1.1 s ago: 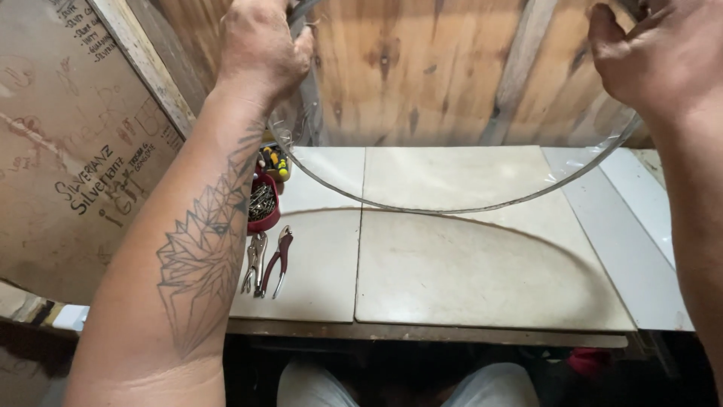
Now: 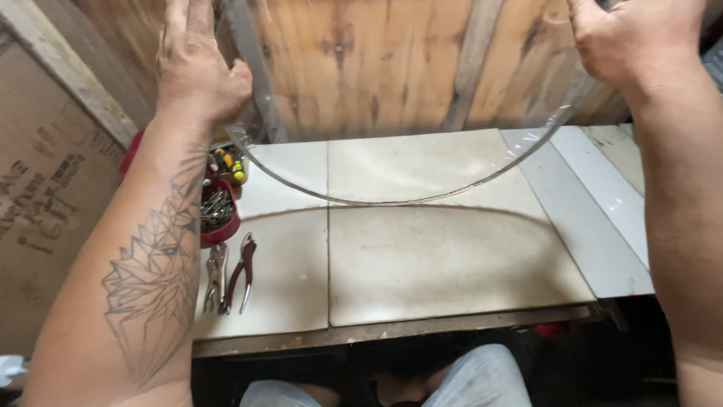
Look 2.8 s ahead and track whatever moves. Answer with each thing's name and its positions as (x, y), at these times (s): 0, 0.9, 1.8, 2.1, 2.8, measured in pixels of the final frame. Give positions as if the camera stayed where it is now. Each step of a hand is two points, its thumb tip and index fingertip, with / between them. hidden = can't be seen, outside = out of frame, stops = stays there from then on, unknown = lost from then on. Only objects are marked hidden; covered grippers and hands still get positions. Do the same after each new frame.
left hand: (236, 63)/outside (253, 38)/outside (224, 33)/outside (248, 15)/outside (224, 30)/outside

